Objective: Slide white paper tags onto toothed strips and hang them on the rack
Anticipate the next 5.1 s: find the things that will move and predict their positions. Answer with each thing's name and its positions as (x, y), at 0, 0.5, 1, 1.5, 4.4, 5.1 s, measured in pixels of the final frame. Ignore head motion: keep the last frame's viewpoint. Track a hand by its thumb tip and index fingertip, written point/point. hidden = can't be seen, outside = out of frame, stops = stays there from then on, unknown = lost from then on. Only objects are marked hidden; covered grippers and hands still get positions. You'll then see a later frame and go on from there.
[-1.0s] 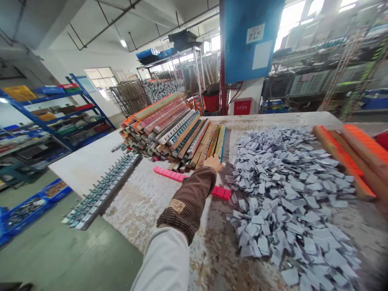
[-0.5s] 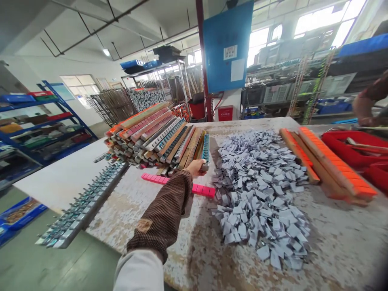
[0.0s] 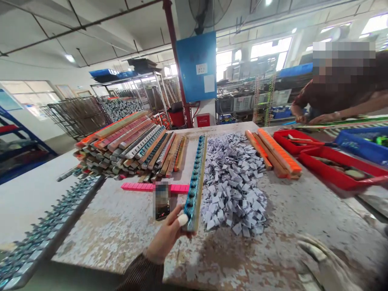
blue toothed strip: (196, 182) (276, 260) (281, 244) (279, 247) (277, 230) (278, 229)
left hand: (188, 216)/(190, 207) outside outside/(233, 274) (225, 252)/(220, 244) outside/(233, 261) outside/(240, 266)
right hand: (294, 258)/(295, 240) (284, 264)/(264, 246) (283, 249)/(270, 235) (261, 284)/(248, 257) (261, 250)/(258, 251) (246, 263)/(243, 266)

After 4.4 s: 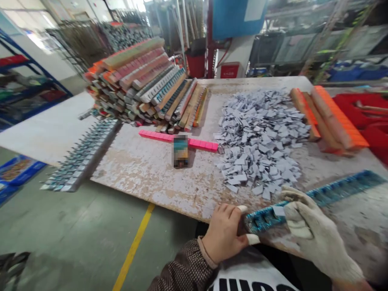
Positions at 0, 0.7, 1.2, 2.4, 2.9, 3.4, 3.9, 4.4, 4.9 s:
white paper tag: hidden hidden (235, 177) (269, 217) (301, 259) hidden hidden hidden hidden
left hand: (260, 240)/(246, 211) (258, 235)/(252, 216) (242, 191)/(238, 181) (275, 221)/(249, 226) (311, 273)/(271, 264) (285, 253)/(267, 252) (236, 180)/(236, 174) (230, 179)/(231, 179) (239, 191)/(235, 188)
right hand: (289, 212)/(282, 211) (264, 217)/(257, 218) (273, 214)/(275, 218) unknown

